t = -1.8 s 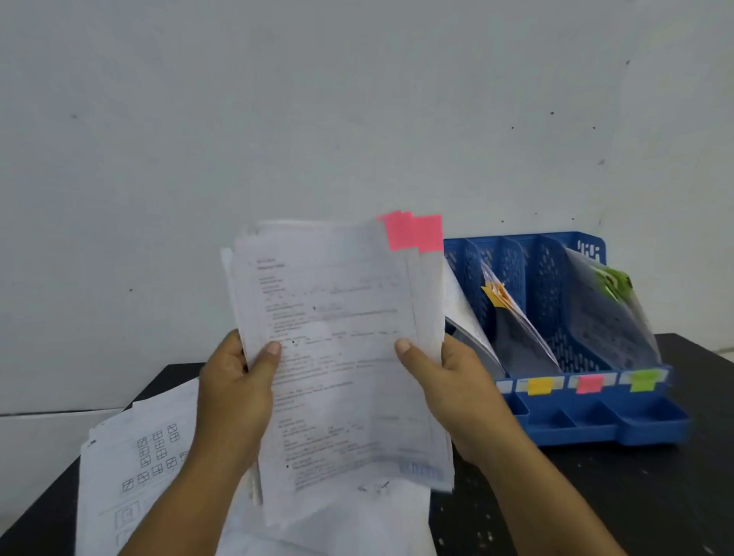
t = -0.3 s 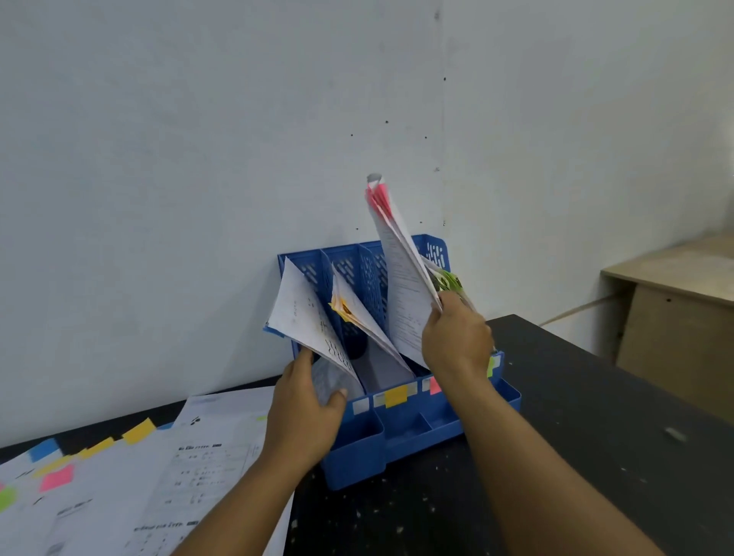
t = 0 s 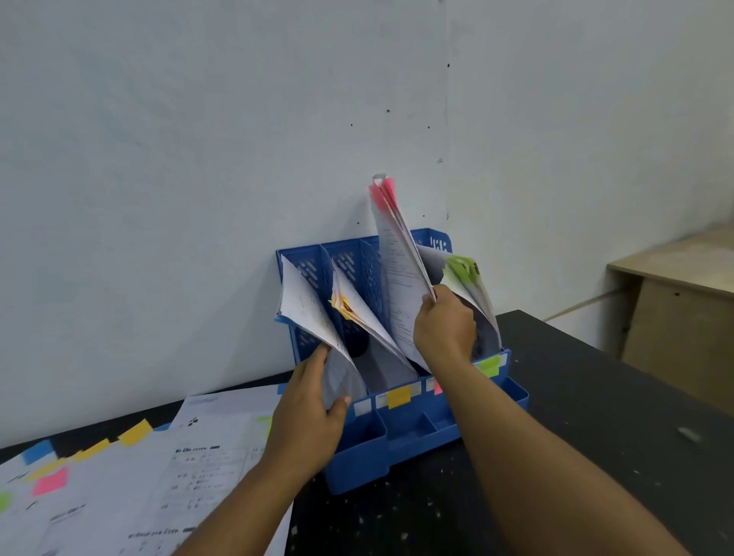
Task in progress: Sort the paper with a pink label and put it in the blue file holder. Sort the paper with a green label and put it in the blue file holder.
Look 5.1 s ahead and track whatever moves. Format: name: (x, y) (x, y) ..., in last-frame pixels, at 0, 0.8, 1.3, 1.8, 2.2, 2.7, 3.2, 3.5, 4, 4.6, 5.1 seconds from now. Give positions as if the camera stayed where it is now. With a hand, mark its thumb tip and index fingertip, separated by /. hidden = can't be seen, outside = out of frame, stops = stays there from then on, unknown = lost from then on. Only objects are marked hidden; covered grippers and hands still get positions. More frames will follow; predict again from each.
stack of printed papers with pink labels: (404, 273) (408, 294) (410, 298) (406, 302) stops
stack of worksheets with green labels: (206, 487) (206, 487) (206, 487) (206, 487) (206, 487) (206, 487) outside outside outside outside outside
left hand: (348, 393)/(327, 339) (351, 393)/(331, 327) (350, 388)/(338, 319) (352, 391)/(339, 327) (279, 437)/(281, 417) outside outside outside outside outside outside
right hand: (432, 297)/(429, 305) (419, 336)/(432, 338) (434, 330)/(440, 331) (425, 341)/(441, 332) (348, 367)/(347, 341) outside/(124, 553) outside/(202, 511) outside/(236, 500) outside/(209, 483) (195, 540)/(258, 494) (222, 542)/(237, 496)

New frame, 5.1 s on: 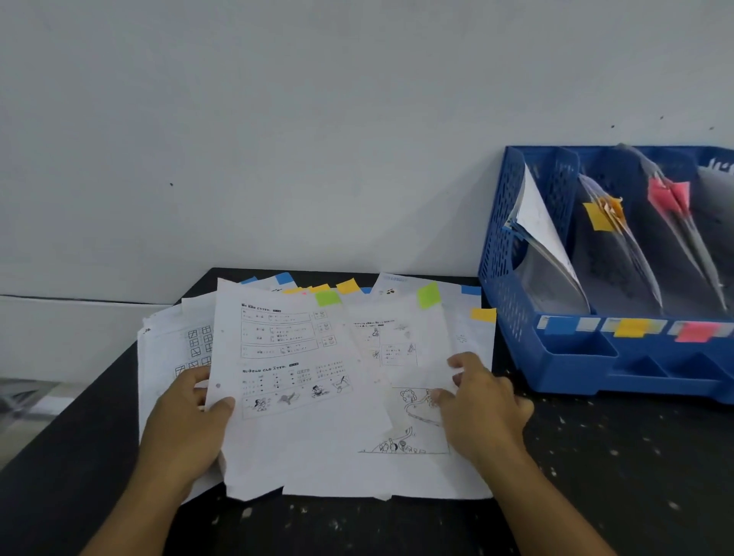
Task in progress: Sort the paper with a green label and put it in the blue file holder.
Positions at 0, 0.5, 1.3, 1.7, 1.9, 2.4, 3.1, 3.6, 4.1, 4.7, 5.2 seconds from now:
stack of worksheets with green labels: (296, 384) (297, 386) (312, 407) (292, 408) (280, 406) (284, 404) (281, 404) (279, 405) (310, 411) (317, 387) (395, 358)
left hand: (230, 401)/(223, 370) (238, 408)/(230, 371) (241, 380)/(246, 367) (236, 412)/(231, 369) (218, 411)/(213, 367) (222, 410)/(213, 366) (219, 410)/(210, 366) (218, 413)/(211, 366) (241, 365)/(248, 360) (259, 390)/(248, 358) (290, 390)/(269, 355)
right hand: (437, 384)/(450, 355) (443, 374)/(450, 341) (409, 335)/(409, 326) (386, 344)/(405, 350) (373, 374)/(415, 367) (401, 374)/(402, 354) (465, 347)/(455, 340) (527, 301)/(517, 290) (442, 334)/(430, 325) (385, 365)/(403, 355) (450, 361)/(442, 344)

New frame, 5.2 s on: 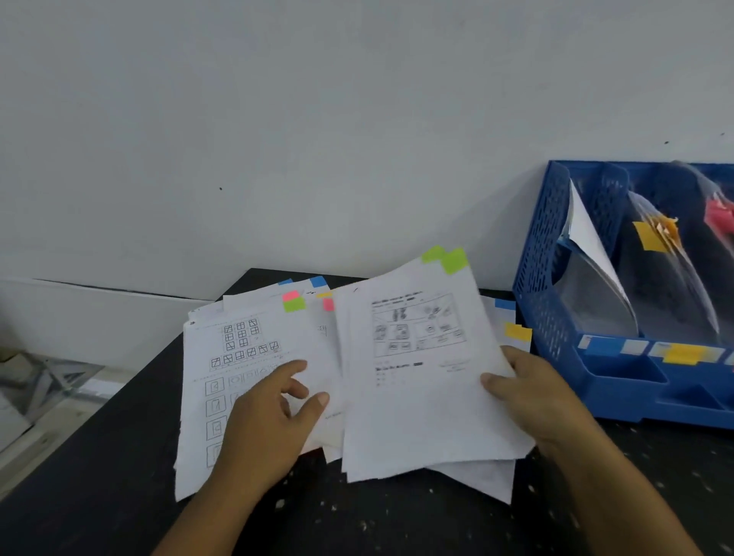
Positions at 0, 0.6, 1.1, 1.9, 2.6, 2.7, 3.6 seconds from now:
stack of worksheets with green labels: (427, 367) (439, 370) (426, 381) (400, 382) (394, 308) (390, 289) (438, 304)
left hand: (325, 390)/(307, 355) (323, 398)/(291, 365) (382, 368)/(384, 345) (359, 367)/(328, 333) (339, 302)/(337, 279) (342, 285)/(337, 262) (378, 279)/(377, 260)
right hand: (483, 375)/(476, 356) (499, 388)/(492, 364) (470, 388)/(455, 373) (460, 396)/(452, 374) (472, 330)/(463, 318) (473, 313)/(467, 300) (503, 340)/(494, 318)

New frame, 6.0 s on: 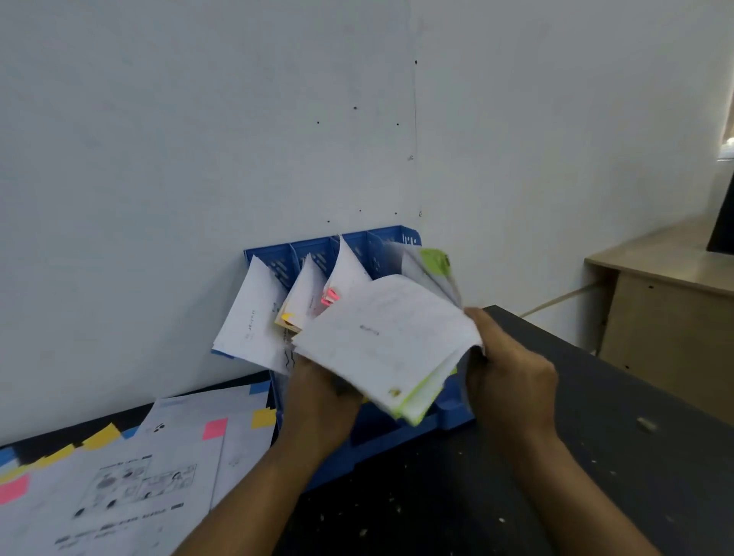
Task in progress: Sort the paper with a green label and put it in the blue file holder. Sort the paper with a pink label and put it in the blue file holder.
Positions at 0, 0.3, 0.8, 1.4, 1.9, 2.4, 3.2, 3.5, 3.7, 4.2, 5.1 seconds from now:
stack of worksheets with green labels: (390, 338) (460, 286) (446, 250) (419, 280) (408, 283) (405, 277) (405, 283) (427, 279) (429, 282) (437, 283) (409, 286)
left hand: (361, 379)/(354, 348) (360, 358)/(349, 302) (373, 359)/(365, 316) (375, 366)/(371, 330) (373, 371)/(371, 335) (377, 368)/(376, 333) (382, 356)/(379, 323) (384, 356)/(381, 323) (381, 352)/(379, 320) (382, 358)/(380, 325) (124, 544)/(120, 513)
right hand: (479, 341)/(468, 310) (516, 300)/(514, 309) (481, 276)/(476, 288) (451, 285)/(458, 283) (430, 309)/(439, 309) (409, 304)/(423, 323) (431, 309)/(447, 308) (462, 299)/(455, 313) (459, 307)/(457, 326) (459, 304)/(482, 294) (203, 475)/(204, 474)

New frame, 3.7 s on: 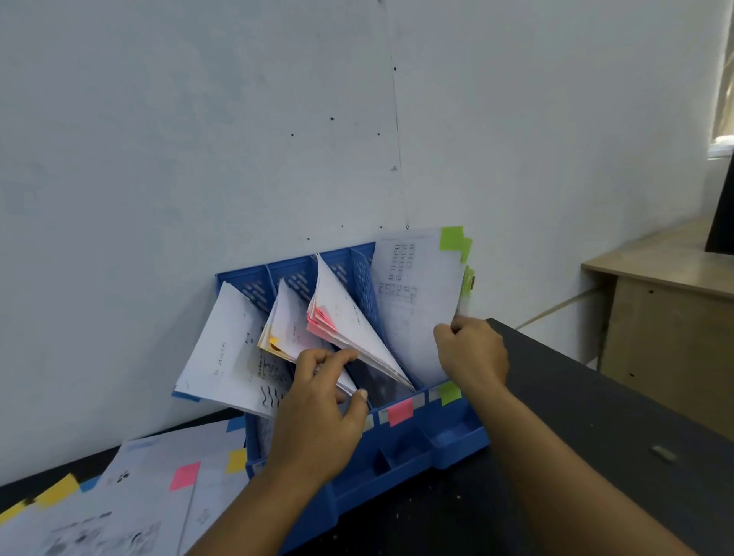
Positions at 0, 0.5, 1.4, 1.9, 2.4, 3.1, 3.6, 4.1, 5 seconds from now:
stack of worksheets with green labels: (417, 302) (426, 302) (401, 307) stops
stack of pink-labelled worksheets with a REJECTED stamp: (112, 527) (112, 527) (112, 527) (112, 527) outside outside outside outside outside
left hand: (363, 389)/(360, 351) (364, 395)/(361, 357) outside outside outside outside outside outside outside
right hand: (450, 329)/(449, 351) (450, 326)/(475, 314) outside/(150, 555) outside outside/(141, 546) outside outside outside outside

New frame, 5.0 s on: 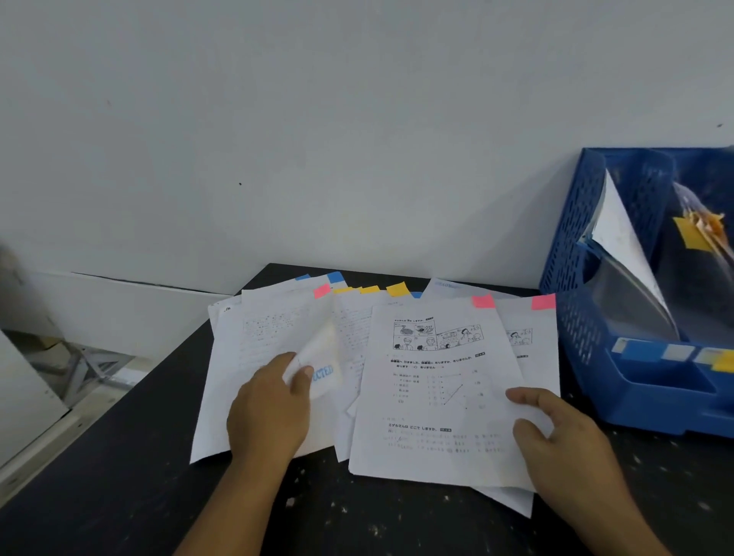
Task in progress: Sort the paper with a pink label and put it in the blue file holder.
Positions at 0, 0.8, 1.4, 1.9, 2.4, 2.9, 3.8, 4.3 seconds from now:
stack of pink-labelled worksheets with a REJECTED stamp: (447, 387) (450, 400) (446, 396) (421, 416) (441, 301) (465, 318) outside outside
left hand: (306, 363)/(295, 353) (476, 432)/(456, 390) (359, 350)/(331, 351) (355, 391)/(359, 361) (355, 313)/(358, 269) (407, 301)/(393, 265) (588, 225)/(544, 169) outside
right hand: (520, 420)/(504, 393) (487, 417)/(496, 399) (512, 419)/(492, 399) (478, 441)/(478, 388) (526, 361)/(530, 324) (567, 341)/(582, 308) outside outside

